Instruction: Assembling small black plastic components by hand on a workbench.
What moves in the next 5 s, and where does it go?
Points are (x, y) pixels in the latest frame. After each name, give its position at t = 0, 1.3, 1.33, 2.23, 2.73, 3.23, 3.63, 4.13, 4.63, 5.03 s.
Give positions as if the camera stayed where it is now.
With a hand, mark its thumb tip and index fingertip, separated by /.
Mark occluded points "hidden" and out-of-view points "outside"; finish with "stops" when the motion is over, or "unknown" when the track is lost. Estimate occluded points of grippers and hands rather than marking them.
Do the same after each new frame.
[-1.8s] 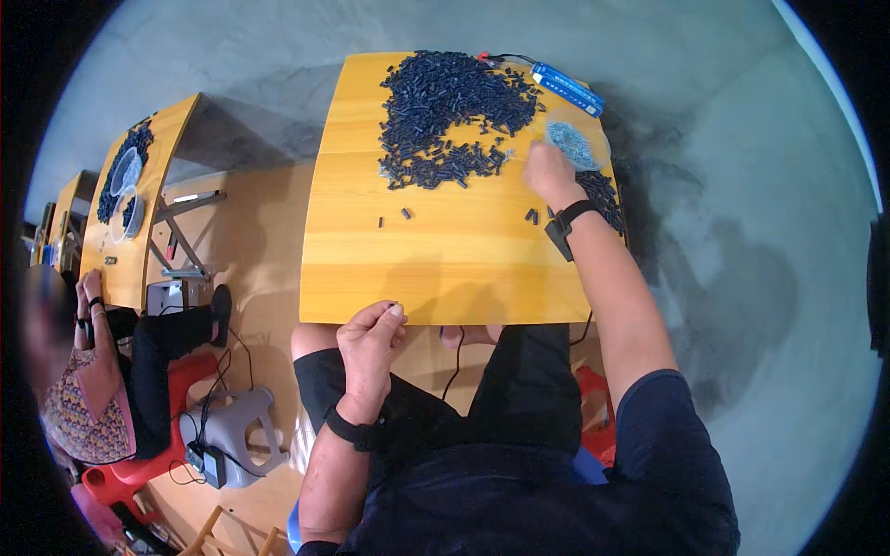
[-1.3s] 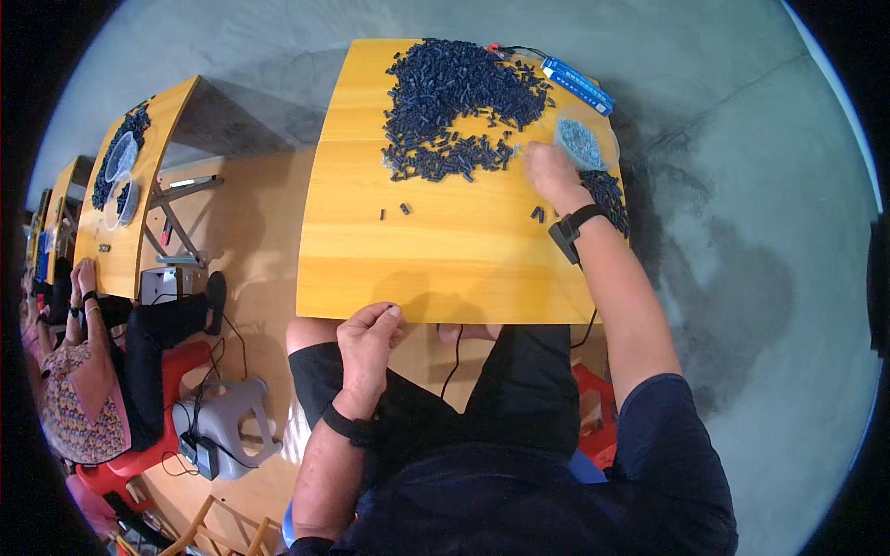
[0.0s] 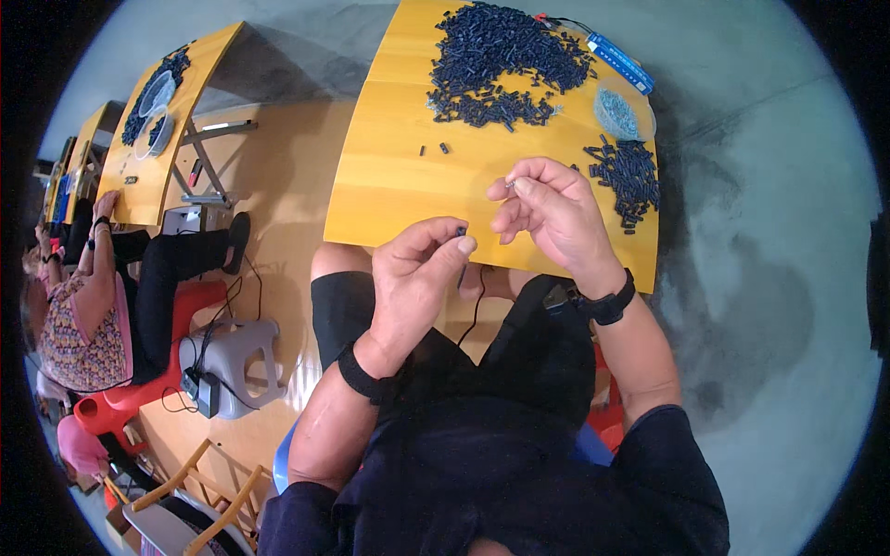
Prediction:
black plastic sleeve: (460, 231) (478, 279) (477, 279) (474, 284) (476, 280) (476, 282) (470, 282) (458, 282) (445, 278) (442, 269)
tiny bluish metal insert: (509, 183) (485, 283) (485, 283) (474, 291) (475, 289) (477, 284) (467, 281) (456, 278) (447, 276) (445, 268)
left hand: (463, 241)/(464, 227) (478, 297)/(482, 277) (478, 297)/(482, 276) (479, 295)/(479, 280) (479, 296)/(479, 278) (477, 298)/(480, 276) (473, 296)/(476, 278) (463, 297)/(464, 276) (450, 291)/(452, 271) (446, 282)/(448, 265)
right hand: (524, 179)/(510, 180) (500, 283)/(492, 279) (500, 283)/(492, 279) (494, 289)/(482, 286) (493, 286)/(486, 288) (492, 293)/(482, 287) (484, 305)/(475, 296) (470, 295)/(466, 288) (491, 143)/(489, 133) (484, 133)/(479, 126)

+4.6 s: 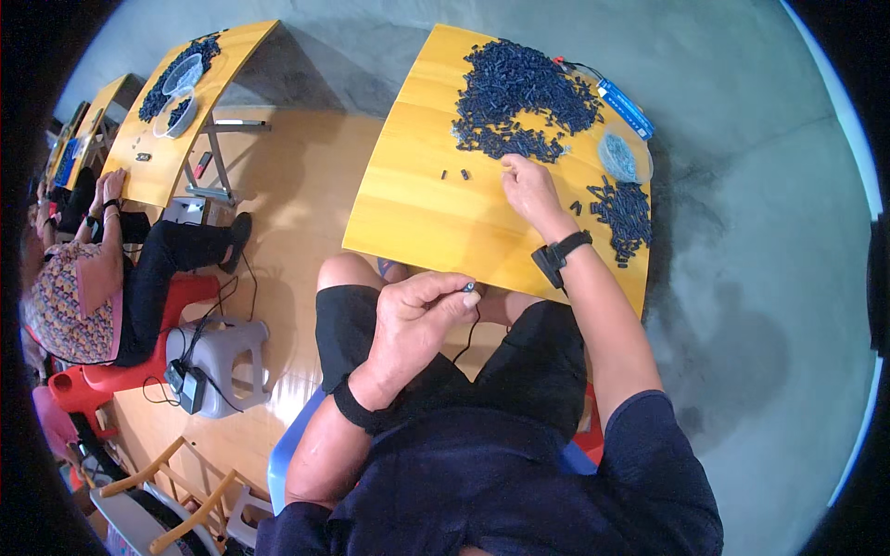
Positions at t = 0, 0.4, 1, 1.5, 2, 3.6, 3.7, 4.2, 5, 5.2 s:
black plastic sleeve: (469, 288) (465, 280) (457, 275) (457, 274) (469, 274) (491, 293) stops
tiny bluish metal insert: (470, 286) (468, 279) (460, 274) (459, 272) (472, 273) (494, 292) (496, 292) (498, 292) hidden hidden
small black plastic plug: hidden hidden hidden hidden (499, 200) (508, 287) (509, 289) (505, 292) stops
left hand: (472, 300)/(475, 282) (469, 292)/(470, 277) (466, 288)/(467, 272) (462, 285)/(463, 269) (472, 290)/(472, 269) (492, 309)/(496, 293) stops
right hand: (507, 174)/(506, 164) (500, 163)/(496, 157) (497, 156)/(496, 150) (496, 159)/(497, 158) (505, 197)/(499, 202) (522, 283)/(507, 285) stops

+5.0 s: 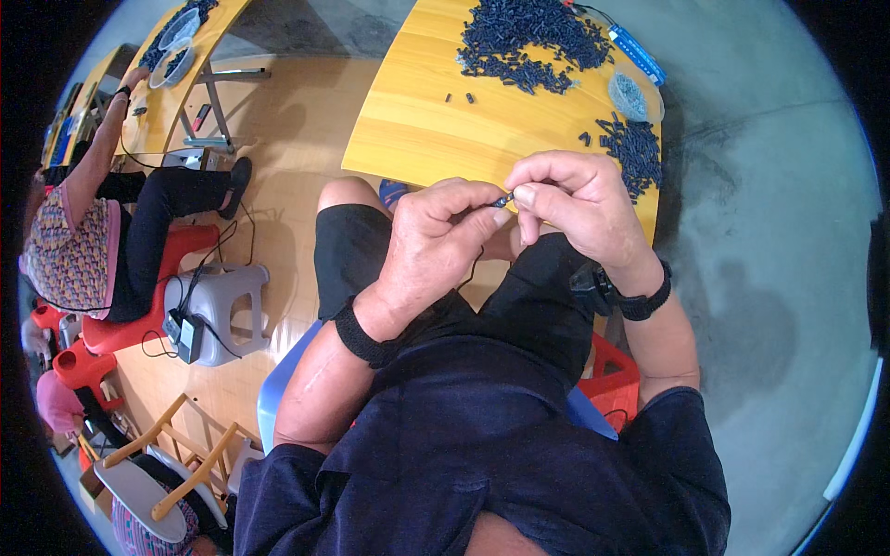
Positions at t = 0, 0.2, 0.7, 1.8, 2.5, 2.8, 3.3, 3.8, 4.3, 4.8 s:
black plastic sleeve: (499, 203) (498, 202) (499, 202) (494, 194) (501, 198) (499, 205) (504, 208) (503, 211) (507, 212) (509, 234)
left hand: (497, 217)/(500, 196) (495, 218)/(498, 200) (498, 213)/(501, 198) (498, 207)/(499, 193) (500, 212)/(499, 194) (499, 221)/(496, 205) (506, 225)/(503, 209) (506, 228)/(501, 212) (506, 224)/(509, 210) (515, 246)/(522, 234)
right hand: (524, 189)/(508, 191) (524, 189)/(507, 191) (519, 185)/(505, 194) (515, 179)/(505, 185) (524, 183)/(512, 183) (524, 187)/(512, 192) (526, 190)/(515, 191) (524, 200)/(513, 198) (517, 198)/(499, 227) (516, 227)/(505, 263)

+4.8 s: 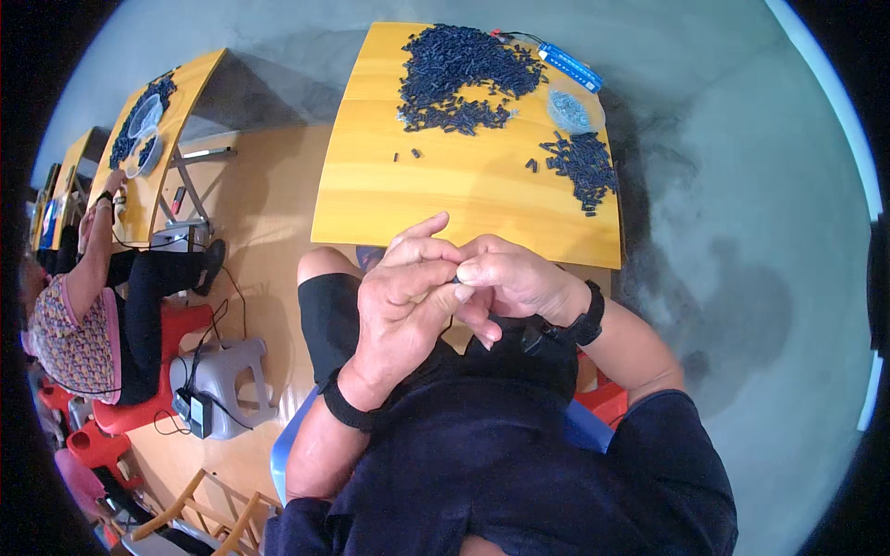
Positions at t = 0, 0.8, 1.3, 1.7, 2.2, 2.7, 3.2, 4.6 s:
black plastic sleeve: (456, 279) hidden hidden (455, 266) hidden hidden hidden (533, 174)
black plastic sleeve: hidden hidden hidden hidden hidden hidden (465, 133) (430, 175)
left hand: (465, 288)/(468, 277) (475, 297)/(484, 286) (477, 292)/(482, 281) (466, 279)/(465, 273) (451, 278)/(434, 243) (430, 282)/(423, 265) (410, 279)/(402, 268) (419, 213)/(414, 200)
right hand: (460, 272)/(459, 305) (461, 284)/(481, 317) (465, 266)/(482, 304) (481, 220)/(467, 298) (481, 204)/(490, 232) (511, 172)/(523, 170) (467, 137)/(468, 130) (435, 181)/(435, 176)

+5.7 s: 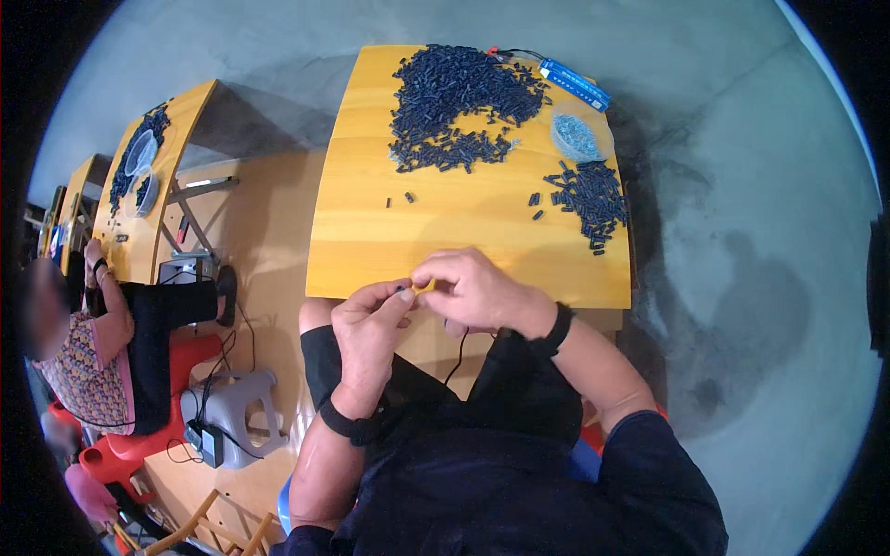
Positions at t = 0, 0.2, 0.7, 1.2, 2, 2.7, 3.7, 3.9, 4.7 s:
black plastic sleeve: (402, 289) (404, 294) (401, 290) (405, 287) (406, 294) (419, 304) (423, 314) (427, 311) (415, 309)
tiny bluish metal insert: hidden hidden hidden hidden hidden (428, 294) (419, 318) (426, 312) (417, 307)
left hand: (404, 292)/(407, 285) (407, 297)/(408, 300) (406, 297)/(406, 295) (412, 295)/(409, 286) (408, 301)/(409, 290) (425, 318)/(423, 301) (427, 321)/(429, 311) stops
right hand: (430, 287)/(428, 280) (491, 190)/(490, 191) (506, 161)/(509, 160) (512, 159)/(514, 159) (514, 165)/(510, 165) (436, 288)/(429, 286) (433, 320)/(422, 314) (435, 319)/(430, 310) (435, 294)/(433, 290)

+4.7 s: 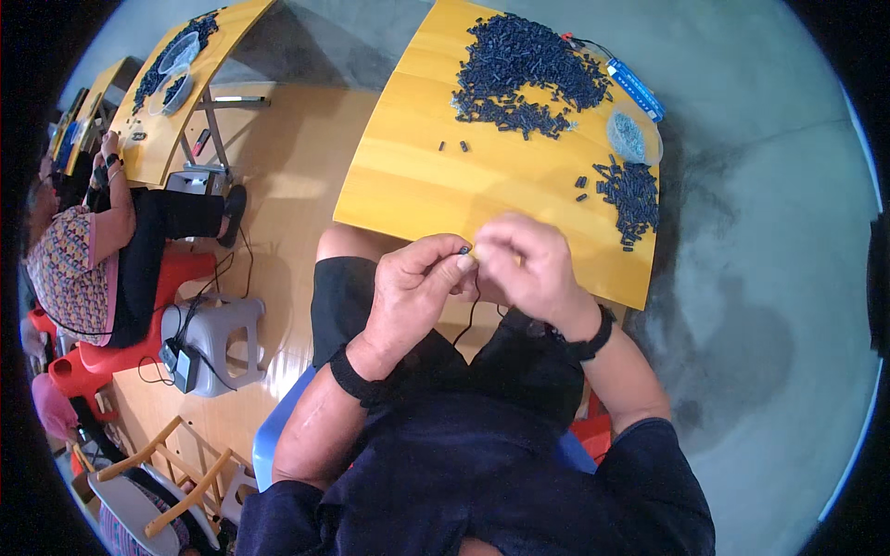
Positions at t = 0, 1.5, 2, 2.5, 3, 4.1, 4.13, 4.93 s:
black plastic sleeve: (463, 250) (444, 245) (438, 243) (440, 243) (438, 241) (428, 236) (429, 237) (449, 241)
tiny bluish metal insert: (466, 249) (446, 244) (439, 242) (442, 241) (439, 240) (430, 235) (430, 236) (452, 239)
short black plastic piece: (464, 146) (504, 145) hidden hidden hidden hidden hidden hidden
small black plastic plug: hidden hidden hidden hidden (443, 138) hidden hidden (486, 197)
left hand: (467, 263)/(473, 255) (446, 253)/(447, 244) (443, 250)/(444, 242) (445, 249)/(446, 242) (441, 248)/(444, 238) (434, 243)/(435, 235) (434, 244)/(434, 234) (457, 253)/(458, 235)
right hand: (487, 240)/(485, 235) (503, 151)/(511, 153) (477, 124)/(482, 123) (481, 127)/(485, 129) (474, 129)/(471, 127) (446, 140)/(449, 141) (447, 139)/(449, 140) (500, 193)/(489, 192)

